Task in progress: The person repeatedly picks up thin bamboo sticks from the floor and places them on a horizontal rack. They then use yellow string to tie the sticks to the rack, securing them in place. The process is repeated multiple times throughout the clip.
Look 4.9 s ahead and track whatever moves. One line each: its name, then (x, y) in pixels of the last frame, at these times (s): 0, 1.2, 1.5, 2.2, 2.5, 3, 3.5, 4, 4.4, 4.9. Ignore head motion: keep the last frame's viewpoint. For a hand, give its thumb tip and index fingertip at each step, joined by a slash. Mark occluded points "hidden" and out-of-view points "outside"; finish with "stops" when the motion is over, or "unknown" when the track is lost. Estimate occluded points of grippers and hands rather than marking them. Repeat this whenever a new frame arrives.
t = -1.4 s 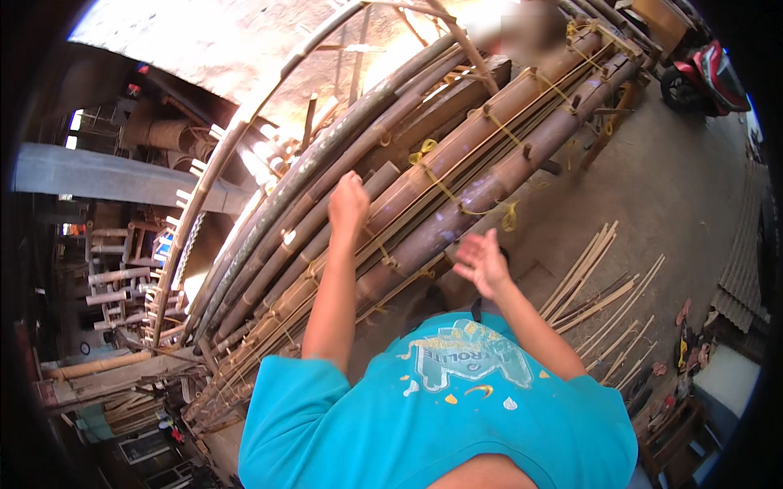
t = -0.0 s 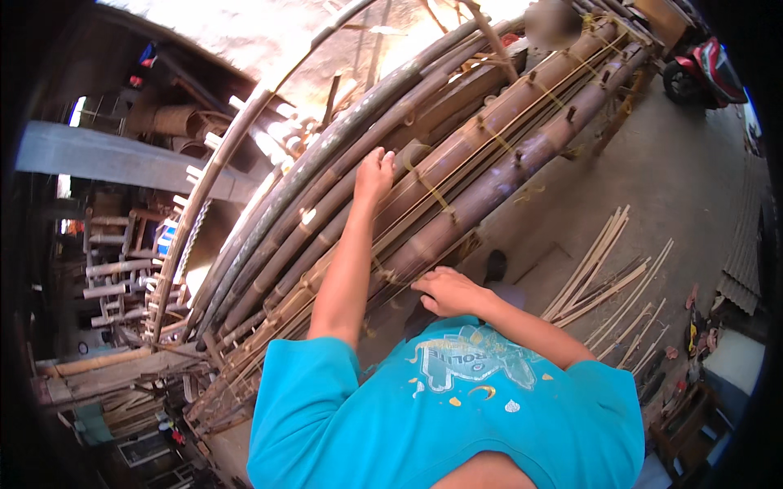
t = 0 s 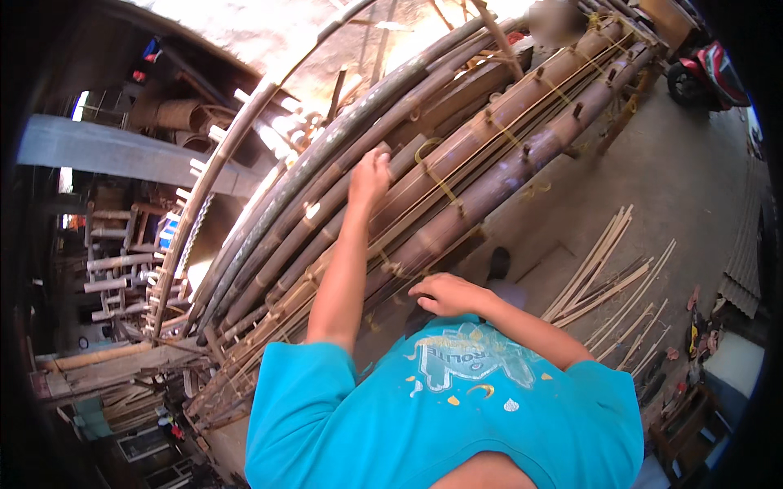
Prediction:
yellow string: (385, 260) (375, 249) (379, 243) (377, 243) (377, 243) (377, 243) (377, 243) hidden hidden hidden
yellow string: hidden hidden (334, 291) (340, 287) (327, 285) (302, 297) (323, 291) stops
yellow string: hidden hidden hidden hidden hidden hidden hidden (294, 329) (294, 329) (254, 339)
left hand: (379, 154)/(380, 154) (336, 184)/(340, 183) (311, 221)/(315, 221) (342, 282)/(332, 274) (338, 283)/(330, 274) (328, 280)/(331, 276) (301, 254)/(314, 254) (243, 315)/(239, 311) (246, 369)/(231, 353) (301, 320)/(297, 312)
right hand: (420, 304)/(413, 293) (391, 318)/(411, 316) (455, 274)/(436, 272) (355, 294)/(349, 292) (337, 294)/(342, 291) (295, 259)/(315, 242) (335, 339)/(352, 341) (395, 318)/(386, 317) (313, 352)/(310, 352) (246, 357)/(262, 352)

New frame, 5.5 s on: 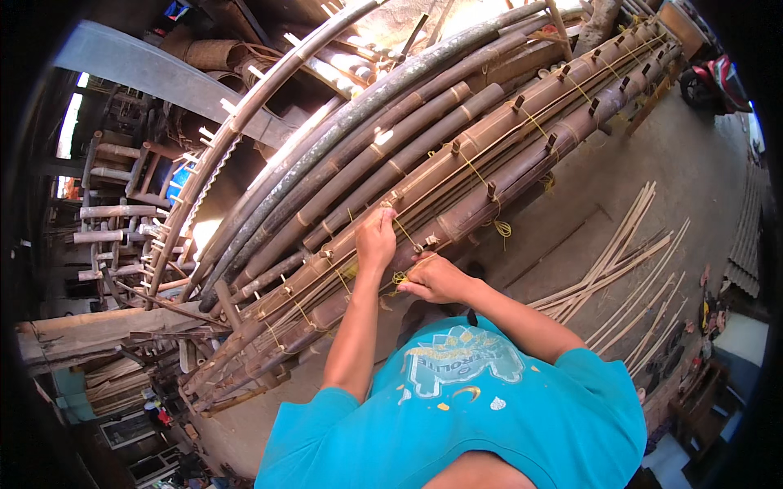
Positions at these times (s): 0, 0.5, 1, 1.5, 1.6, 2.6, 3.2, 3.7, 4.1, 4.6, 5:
thin bamboo strip: hidden hidden hidden hidden hidden (310, 297) (313, 301) (337, 267) hidden hidden hidden
yellow string: (343, 281) (343, 281) (262, 267) (293, 278) (298, 277) (314, 284) (314, 284) (314, 284) (317, 270) (337, 297) (336, 283)
left hand: (388, 210)/(391, 213) (330, 202)/(325, 197) (351, 267)/(342, 258) (343, 267)/(347, 262) (340, 264)/(344, 260) (266, 328)/(269, 329) (299, 384)/(289, 386) (324, 285)/(319, 277) (339, 262)/(342, 259) (338, 259)/(342, 257) (309, 207)/(312, 205)
right hand: (407, 295)/(422, 291) (437, 267)/(426, 266) (268, 281)/(278, 287) (255, 279)/(267, 273) (257, 281)/(267, 275) (363, 248)/(369, 242) (367, 244)/(370, 238) (365, 244)/(371, 239) (311, 234)/(335, 240) (347, 332)/(365, 332) (413, 288)/(404, 306)

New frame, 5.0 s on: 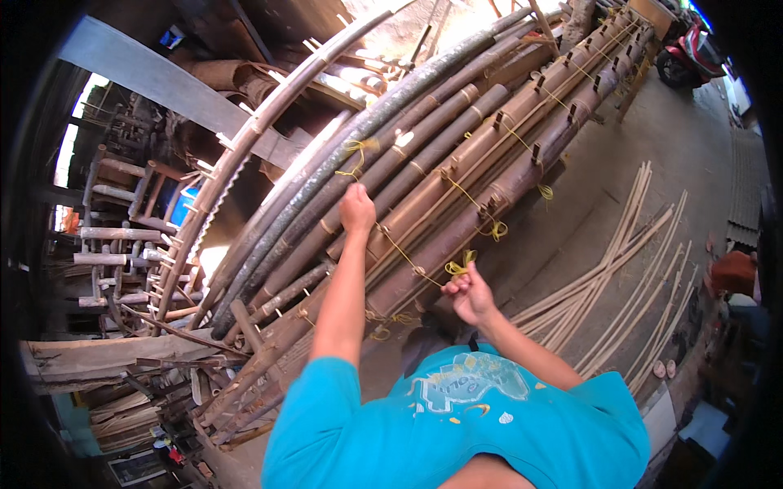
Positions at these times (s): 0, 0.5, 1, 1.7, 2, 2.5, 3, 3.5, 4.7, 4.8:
yellow string: hidden (359, 297) (322, 291) (351, 293) (356, 294) (356, 294) (356, 294) hidden hidden hidden
yellow string: hidden hidden hidden (328, 339) (325, 326) (309, 321) (317, 320) (462, 341) hidden hidden
left hand: (361, 186)/(362, 186) (356, 295)/(353, 292) (359, 282)/(362, 280) (326, 237)/(328, 236) (321, 323)/(322, 317) (322, 317)/(326, 315) (281, 270)/(292, 270) (318, 242)/(309, 237) (564, 245)/(549, 237) (563, 251)/(545, 236)
right hand: (475, 261)/(468, 279) (393, 318)/(384, 324) (323, 261)/(347, 256) (371, 349)/(375, 345) (353, 343)/(346, 347) (283, 303)/(302, 306) (339, 372)/(358, 373) (554, 319)/(544, 327) (586, 292)/(582, 295) (582, 290)/(579, 293)

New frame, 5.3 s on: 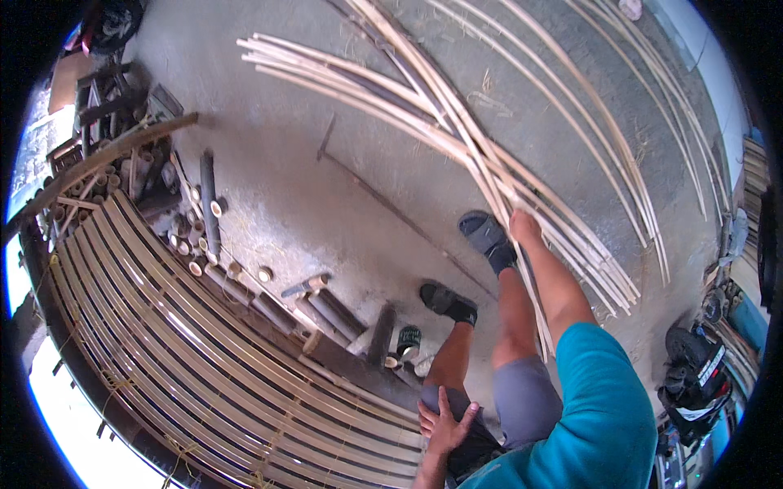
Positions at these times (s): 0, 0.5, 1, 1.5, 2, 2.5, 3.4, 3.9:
long thin bamboo stick: (483, 153) (484, 147) (358, 3) (100, 418) outside (195, 382) (131, 411) (108, 418)
left hand: (479, 407)/(438, 388) (491, 401)/(448, 383) (444, 405)/(420, 388) outside outside outside (63, 332)/(67, 333) (56, 320)/(60, 318)
right hand: (514, 216)/(516, 217) (510, 208)/(515, 205) (571, 211)/(567, 221) unknown

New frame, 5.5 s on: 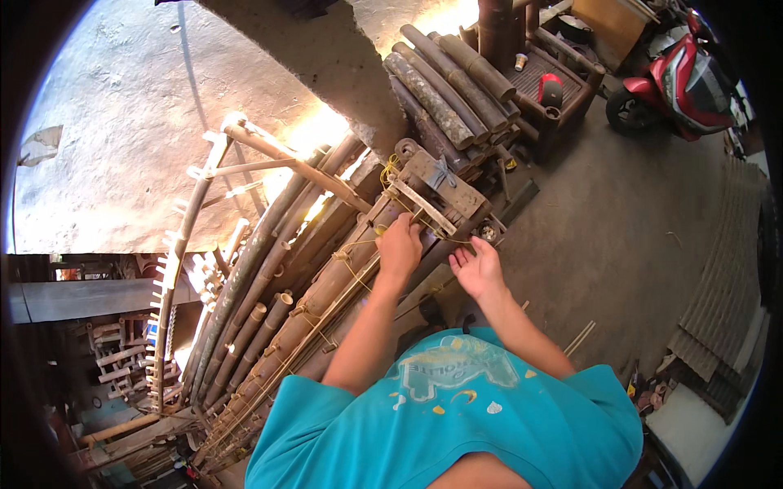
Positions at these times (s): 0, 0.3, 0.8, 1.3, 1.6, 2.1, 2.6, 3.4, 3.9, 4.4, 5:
yellow string: (422, 224) (347, 246) (427, 250) (391, 219) (391, 219) (391, 219) (391, 219) (391, 219) hidden hidden hidden
yellow string: hidden hidden hidden (324, 326) (331, 317) (302, 341) (324, 323) stops
left hand: (414, 222)/(408, 219) (415, 217)/(412, 215) (401, 189)/(409, 195) (305, 233)/(299, 223) (327, 317)/(320, 309) (316, 314)/(320, 311) (292, 264)/(295, 261) (288, 344)/(291, 336) (252, 320)/(261, 320) (288, 281)/(285, 272) (329, 275)/(328, 278)
right hand: (476, 240)/(467, 239) (365, 216)/(373, 207) (445, 269)/(458, 273) (383, 347)/(376, 337) (324, 337)/(316, 339) (306, 357)/(319, 350) (362, 345)/(354, 345) (256, 332)/(269, 324) (296, 390)/(310, 391) stops

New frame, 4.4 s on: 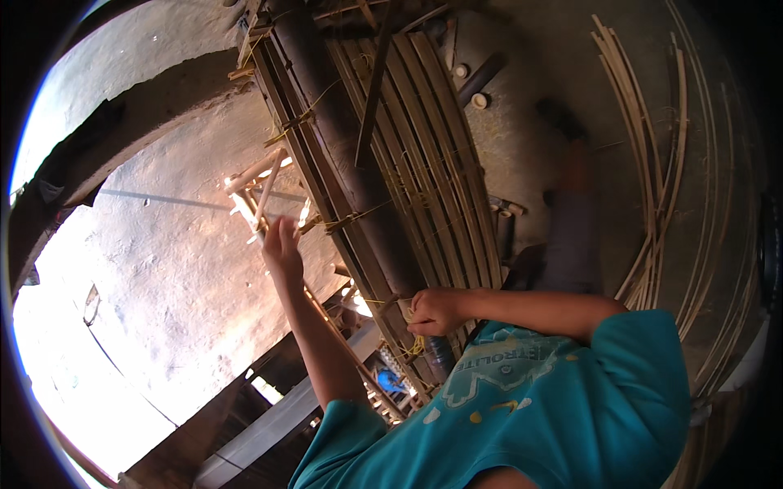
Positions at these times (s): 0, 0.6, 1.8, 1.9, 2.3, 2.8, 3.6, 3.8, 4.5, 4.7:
yellow string: hidden hidden hidden hidden (367, 307) (367, 307) (367, 307) (367, 307) (365, 370) (401, 380)
yellow string: (349, 220) (349, 220) (349, 220) (349, 220) (345, 228) (312, 249) (345, 220) (360, 321) stops
left hand: (287, 224)/(291, 222) (323, 181)/(328, 185) (335, 240)/(335, 238) (355, 234)/(353, 231) (359, 216)/(355, 214) (362, 211)/(365, 213) (335, 299)/(334, 291) (375, 351)/(373, 344) (400, 334)/(404, 322) (405, 336)/(410, 328)
right hand: (413, 332)/(431, 328) (415, 331)/(437, 327) (386, 232)/(391, 203) (392, 227)/(397, 200) (367, 227)/(384, 219) (349, 272)/(366, 239) (420, 122)/(428, 127) (463, 280)/(476, 283) (351, 367)/(372, 364) (434, 400)/(453, 390)

